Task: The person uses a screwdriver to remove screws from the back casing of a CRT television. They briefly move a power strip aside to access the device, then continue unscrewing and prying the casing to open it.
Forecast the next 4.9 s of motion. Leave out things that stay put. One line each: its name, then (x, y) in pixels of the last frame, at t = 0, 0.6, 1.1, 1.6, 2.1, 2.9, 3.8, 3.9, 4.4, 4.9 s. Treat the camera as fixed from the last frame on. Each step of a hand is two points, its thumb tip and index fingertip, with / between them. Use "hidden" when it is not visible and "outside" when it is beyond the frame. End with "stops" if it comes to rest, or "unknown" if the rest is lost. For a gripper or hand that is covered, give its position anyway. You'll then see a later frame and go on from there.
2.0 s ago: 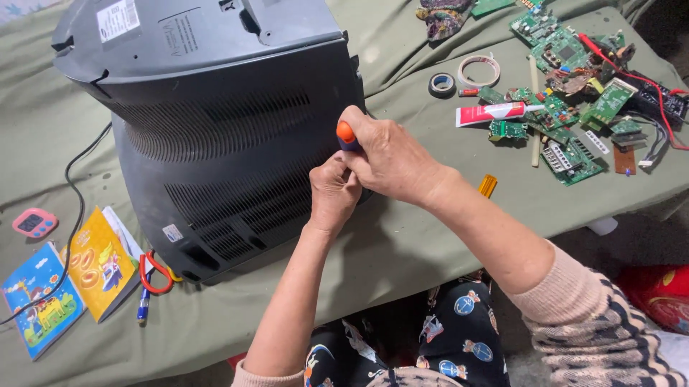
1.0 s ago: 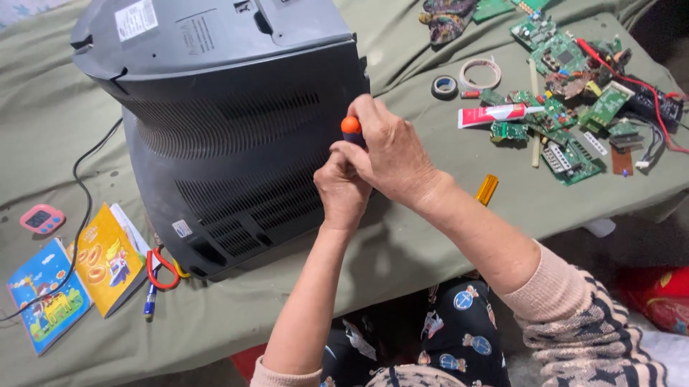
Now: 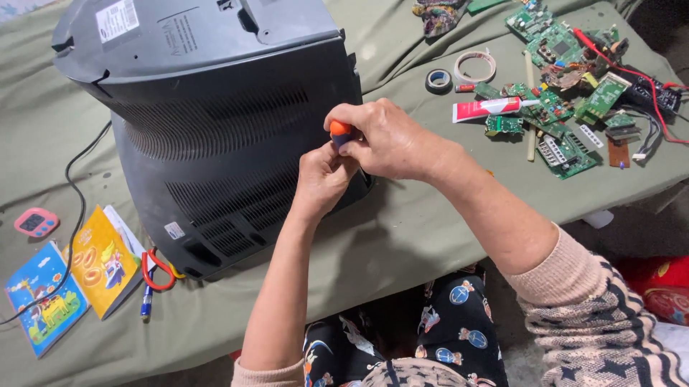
orange and blue screwdriver: (341, 137) (342, 141) (345, 144) (451, 139) (400, 139) (379, 151) (437, 162) (441, 170) (449, 222) (450, 228)
dark gray CRT television: (221, 127) (221, 127) (221, 127) (221, 127) (233, 104) (223, 105) (229, 128) stops
left hand: (360, 158)/(361, 151) (364, 158)/(367, 148) (364, 156)/(366, 155) (241, 221)/(203, 218) (178, 233)/(160, 230) (164, 232)/(142, 228) (208, 233)/(178, 238) (278, 230)/(262, 221) (359, 235)/(341, 208) (353, 250)/(341, 209)
right hand: (344, 151)/(334, 132) (347, 154)/(339, 136) (348, 161)/(339, 140) (418, 131)/(424, 118) (380, 115)/(372, 106) (360, 119)/(362, 118) (435, 138)/(440, 140) (441, 153)/(447, 157) (429, 216)/(438, 217) (428, 223)/(437, 223)

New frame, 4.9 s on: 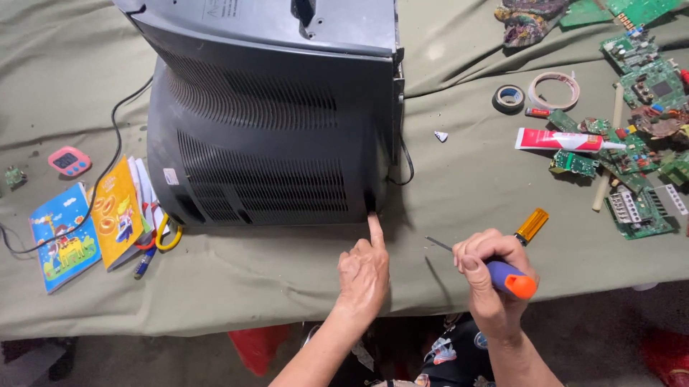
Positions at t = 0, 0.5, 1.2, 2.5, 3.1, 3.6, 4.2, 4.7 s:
orange and blue screwdriver: (493, 271) (490, 260) (467, 231) (412, 277) (401, 283) (403, 281) (395, 246) (391, 171)
left hand: (371, 259)/(367, 214) (387, 263)/(369, 223) (390, 256)/(369, 216) (385, 269)/(377, 238) (384, 268)/(384, 257) (414, 286)/(397, 271) (380, 266)/(379, 234) (399, 186)/(391, 144)
right hand: (467, 258)/(478, 261) (475, 255)/(481, 252) (448, 227)/(456, 220) (410, 269)/(396, 247) (393, 234)/(380, 206) (391, 232)/(379, 212) (405, 256)/(396, 237) (388, 179)/(384, 157)

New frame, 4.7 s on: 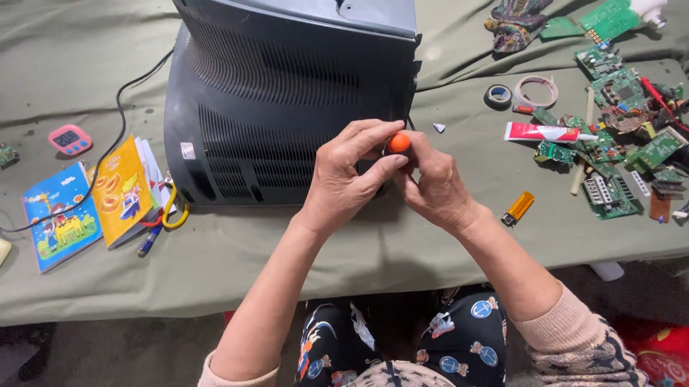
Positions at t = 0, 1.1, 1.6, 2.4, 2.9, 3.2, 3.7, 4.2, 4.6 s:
orange and blue screwdriver: (397, 148) (396, 136) (395, 134) (393, 133) (390, 130) (393, 126) (404, 119) (399, 120) (398, 120)
left hand: (406, 159)/(401, 121) (403, 142)/(402, 115) (404, 139)/(400, 114) (401, 138)/(399, 112) (399, 136)/(395, 112) (404, 133)/(398, 113) (409, 129)/(410, 110) (407, 127)/(406, 101) (406, 127)/(406, 103)
right hand: (392, 158)/(390, 138) (393, 153)/(390, 129) (394, 152)/(389, 129) (391, 150)/(386, 127) (390, 149)/(385, 131) (393, 137)/(391, 126) (394, 136)/(402, 134) (394, 142)/(402, 144) (396, 146)/(400, 142)

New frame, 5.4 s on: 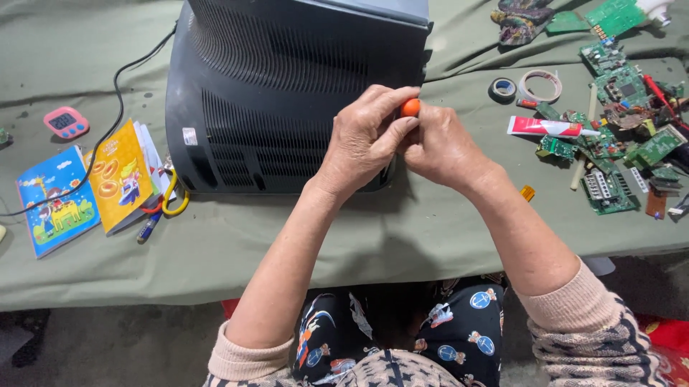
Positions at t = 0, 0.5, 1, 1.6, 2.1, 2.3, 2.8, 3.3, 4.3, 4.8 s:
orange and blue screwdriver: (409, 112) (406, 106) (409, 111) (396, 123) (394, 130) (396, 118) (408, 217) (402, 223) stops
small blue tester screwdriver: (150, 226) (150, 226) (150, 226) (150, 226) (150, 226) (150, 226) (150, 226) (168, 212) (319, 255) (423, 162)
left hand: (413, 117)/(419, 91) (420, 114)/(413, 95) (415, 104)/(420, 94) (407, 117)/(403, 104) (404, 120)/(405, 98) (410, 117)/(399, 100) (254, 223)/(245, 209) (172, 227)/(160, 221) (289, 281)/(290, 263) (355, 186)/(351, 166)
right hand: (412, 134)/(408, 138) (407, 115)/(406, 116) (401, 123)/(410, 121) (393, 137)/(397, 130) (403, 135)/(395, 129) (401, 137)/(392, 131) (406, 224)/(396, 208) (399, 228)/(387, 215) (349, 256)/(340, 234) (411, 165)/(413, 161)

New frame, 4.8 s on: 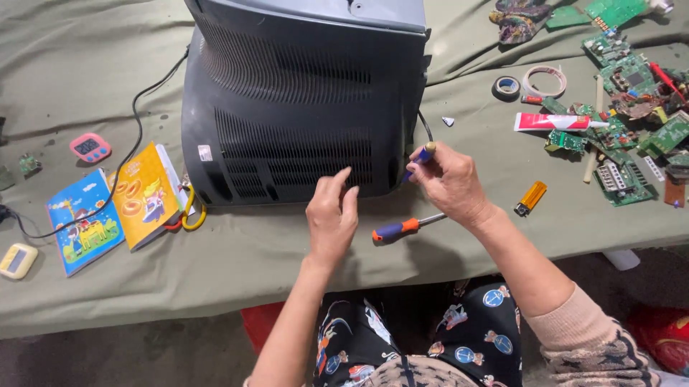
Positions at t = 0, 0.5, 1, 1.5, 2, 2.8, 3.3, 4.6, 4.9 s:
orange and blue screwdriver: (408, 226) (408, 226) (408, 226) (408, 226) (408, 226) (408, 226) (408, 226) (417, 157) (412, 159)
small blue tester screwdriver: (420, 160) (408, 158) (407, 158) (401, 159) (395, 156) (395, 155) (377, 165) (230, 215) (230, 215)
left hand: (356, 189)/(351, 170) (351, 246)/(351, 233) (350, 247)/(349, 236) (350, 246)/(348, 235) (391, 169)/(393, 144) (399, 158)/(397, 142) (371, 158)/(364, 157) (202, 225)/(192, 225) (247, 233)/(238, 221)
right hand: (411, 164)/(412, 160) (401, 163)/(401, 158) (402, 163)/(401, 158) (399, 165)/(398, 162) (400, 164)/(396, 168) (398, 169)/(397, 169) (404, 184)/(399, 171) (406, 163)/(404, 151) (403, 170)/(402, 158)

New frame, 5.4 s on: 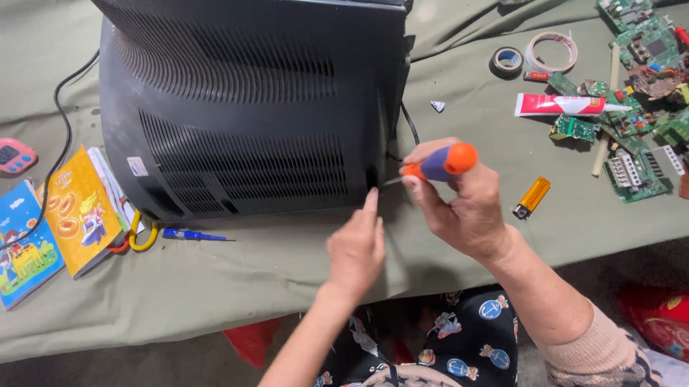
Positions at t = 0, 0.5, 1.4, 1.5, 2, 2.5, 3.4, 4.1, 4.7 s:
orange and blue screwdriver: (424, 169) (467, 180) (413, 175) (410, 173) (406, 171) (402, 167) (396, 159) stops
left hand: (373, 220)/(374, 191) (390, 242)/(375, 206) (393, 247)/(371, 204) (392, 247)/(370, 205) (391, 243)/(367, 201) (392, 243)/(369, 198) (356, 200)/(333, 154) (403, 172)/(410, 127) (402, 175)/(411, 129)
right hand: (410, 175)/(411, 162) (437, 186)/(454, 168) (395, 184)/(403, 169) (393, 182)/(401, 167) (390, 179)/(398, 167) (388, 173)/(391, 162) (380, 173)/(387, 155) (390, 182)/(385, 149) (390, 182)/(386, 145)

